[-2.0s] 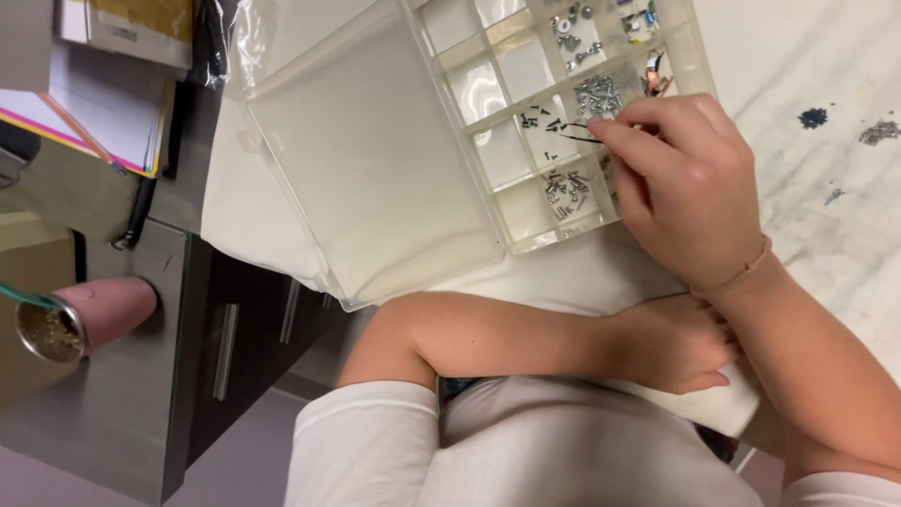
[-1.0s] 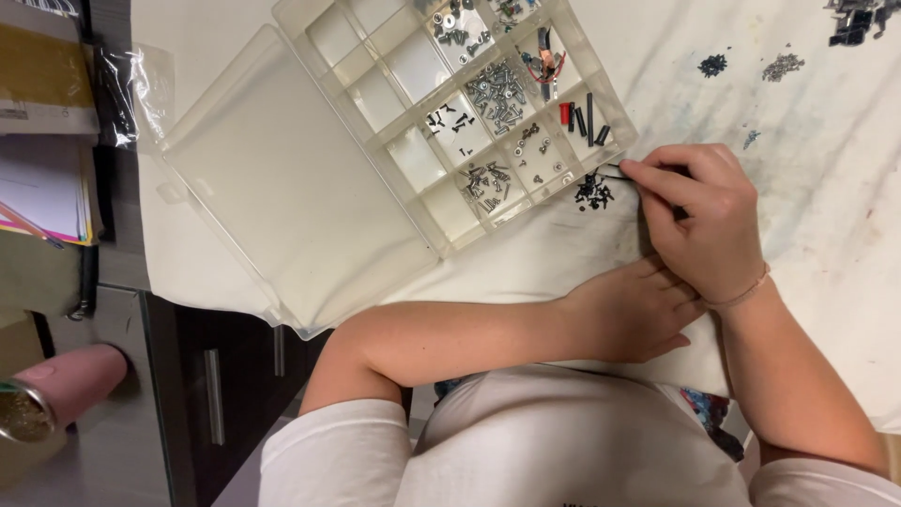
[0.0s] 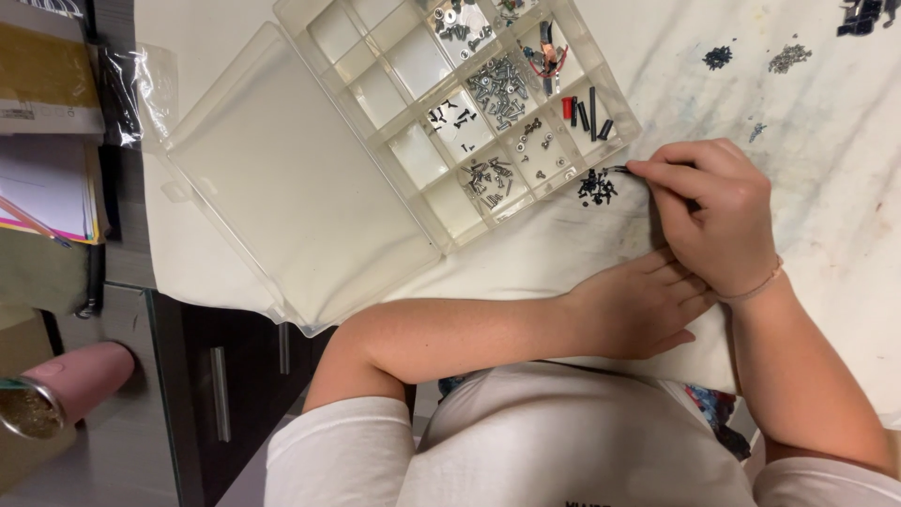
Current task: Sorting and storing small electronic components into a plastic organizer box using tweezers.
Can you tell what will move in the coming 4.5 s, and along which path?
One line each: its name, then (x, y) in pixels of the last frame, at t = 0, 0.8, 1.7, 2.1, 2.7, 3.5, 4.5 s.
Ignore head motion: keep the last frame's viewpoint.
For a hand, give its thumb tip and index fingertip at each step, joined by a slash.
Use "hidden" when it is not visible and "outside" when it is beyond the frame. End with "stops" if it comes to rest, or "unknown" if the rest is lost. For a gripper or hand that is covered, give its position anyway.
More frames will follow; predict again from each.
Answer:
black curved tweezers: (670, 168) (644, 98) (672, 168) (688, 188) (587, 103) (677, 191) (710, 193)
right hand: (661, 168)/(632, 172) (642, 91)/(614, 74) (659, 166)/(626, 170) (674, 185)/(655, 174) (613, 105)/(573, 88) (654, 187)/(639, 189) (675, 192)/(676, 172)

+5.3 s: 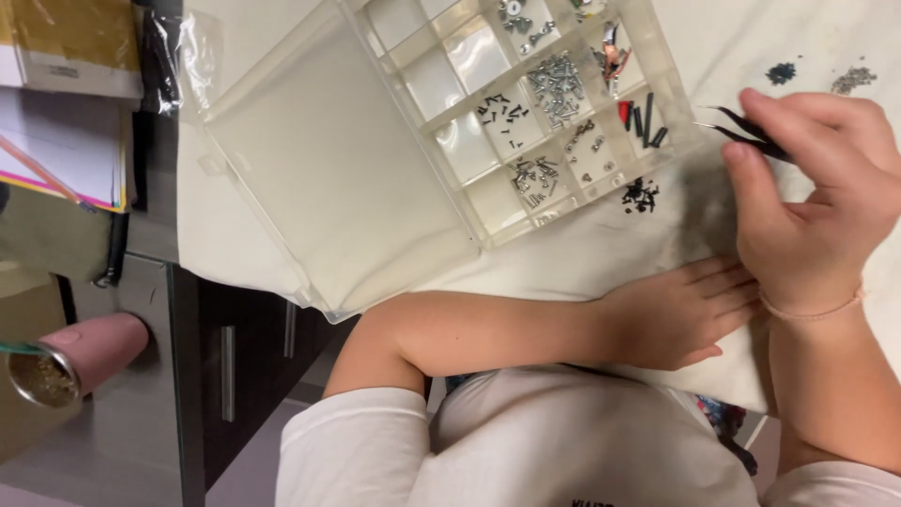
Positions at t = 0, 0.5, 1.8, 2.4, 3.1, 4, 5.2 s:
black curved tweezers: (763, 142) (716, 199) (614, 115) (718, 188) (732, 198) (770, 166) (717, 189)
left hand: (719, 358)/(768, 300) (716, 354)/(753, 307) (716, 353)/(719, 331) (715, 354)/(740, 313) (716, 357)/(754, 307) (716, 357)/(767, 296) (714, 357)/(747, 309)
right hand: (738, 127)/(747, 101) (687, 185)/(677, 176) (597, 115)/(561, 106) (681, 183)/(669, 181) (694, 185)/(691, 175) (738, 151)/(739, 127) (691, 179)/(675, 186)

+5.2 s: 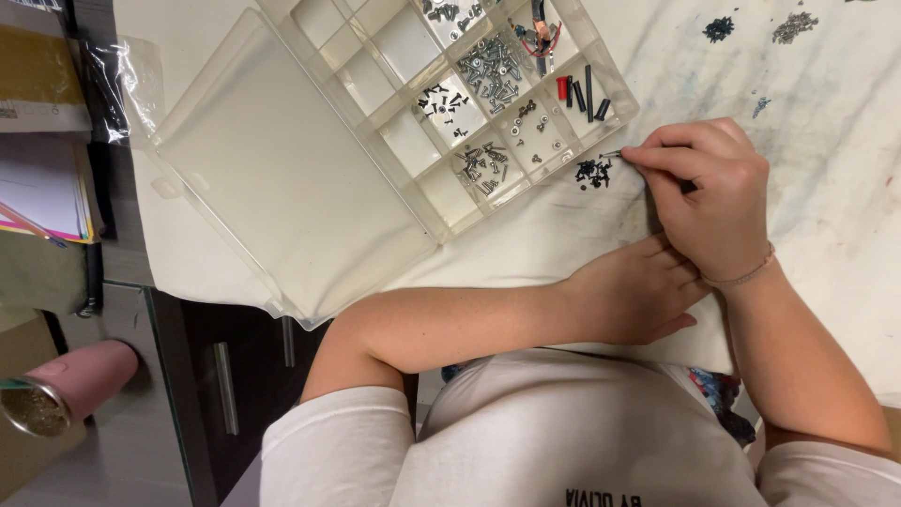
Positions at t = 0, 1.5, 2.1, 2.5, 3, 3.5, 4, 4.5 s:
black curved tweezers: (670, 155) (643, 145) (638, 129) (668, 175) (649, 160) (619, 171) (569, 104) (660, 170)
left hand: (694, 325)/(722, 273) (658, 308)/(654, 237) (645, 312)/(635, 238) (649, 318)/(636, 231) (652, 316)/(634, 233) (652, 320)/(629, 244) (649, 319)/(642, 241) (653, 314)/(653, 244)
right hand: (644, 148)/(628, 157) (597, 143)/(592, 138) (602, 111)/(581, 89) (637, 162)/(625, 158) (621, 157)/(599, 166) (580, 164)/(569, 159) (555, 96)/(527, 86) (636, 164)/(618, 160)

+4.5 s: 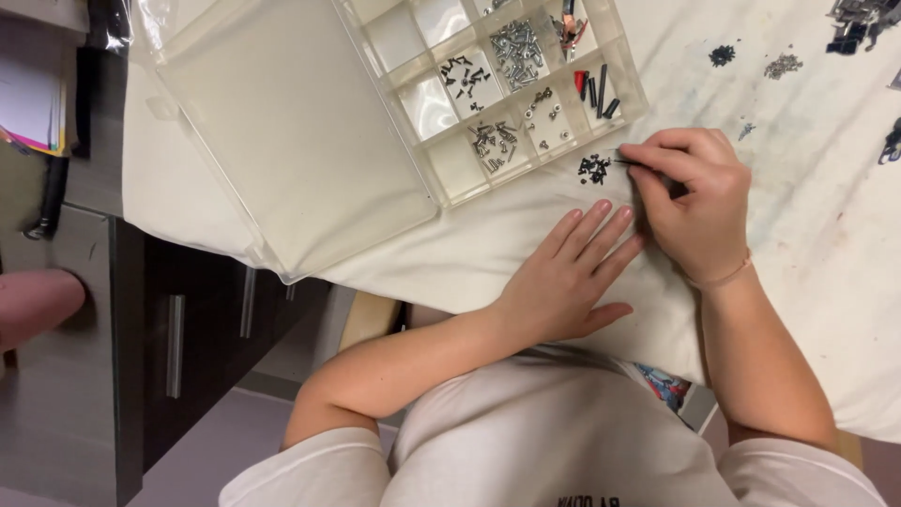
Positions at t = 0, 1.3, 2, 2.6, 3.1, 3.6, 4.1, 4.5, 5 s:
black curved tweezers: (662, 166) (542, 64) (665, 159) (666, 164) (665, 172) (668, 171) (665, 170) (667, 171) (576, 81)
tiny black screw: hidden hidden hidden hidden hidden hidden hidden (608, 166) (516, 91)
right hand: (640, 159)/(625, 152) (533, 59)/(493, 57) (634, 156)/(619, 151) (646, 159)/(625, 157) (646, 160)/(627, 162) (648, 166)/(631, 163) (646, 163)/(627, 165) (646, 161)/(631, 164) (558, 81)/(538, 82)

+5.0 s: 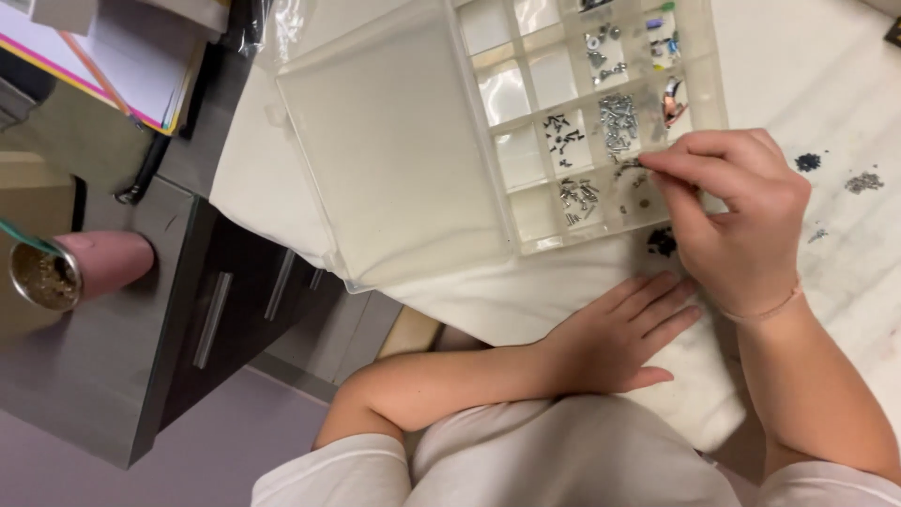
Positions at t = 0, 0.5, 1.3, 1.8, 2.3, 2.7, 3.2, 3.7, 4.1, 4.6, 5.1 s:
black curved tweezers: (684, 169) (768, 203) (732, 246) (735, 244) (688, 152) (759, 266) (732, 248) (731, 247) (788, 237) (696, 131) (740, 255)
right hand: (665, 164)/(647, 163) (772, 198)/(749, 180) (712, 237)/(688, 232) (706, 230)/(695, 220) (685, 154)/(635, 132) (745, 260)/(724, 248) (711, 240)/(685, 232) (709, 238)/(688, 232) (743, 228)/(753, 211) (685, 131)/(639, 125) (718, 249)/(712, 244)

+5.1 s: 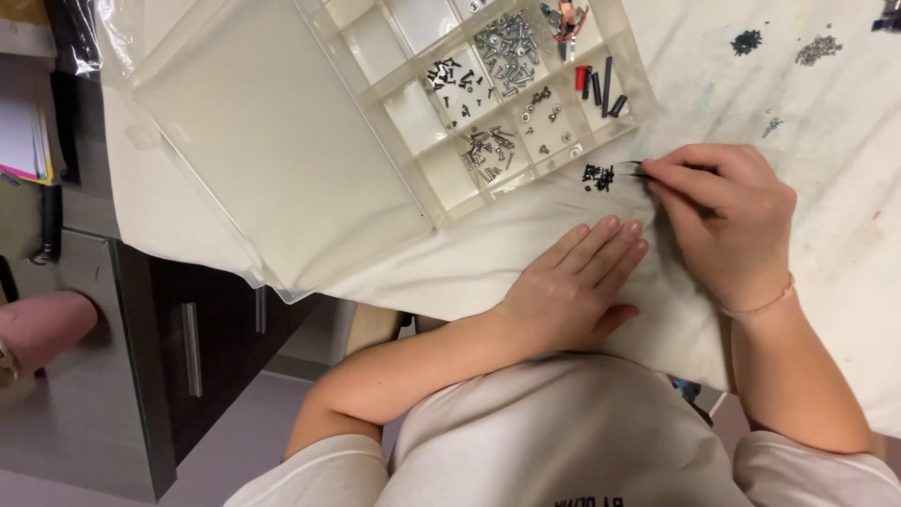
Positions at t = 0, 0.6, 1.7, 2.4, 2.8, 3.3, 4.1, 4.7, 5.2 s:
black curved tweezers: (681, 172) (684, 179) (692, 188) (599, 63) (692, 182) (680, 170) (590, 119) (696, 194) (654, 204)
tiny black screw: hidden hidden hidden hidden hidden (610, 167) (529, 115) hidden hidden
right hand: (658, 170)/(648, 166) (654, 167)/(642, 175) (651, 182)/(652, 176) (577, 60)/(551, 46) (672, 164)/(665, 156) (658, 163)/(636, 168) (562, 110)/(543, 105) (670, 174)/(673, 155) (638, 190)/(629, 173)

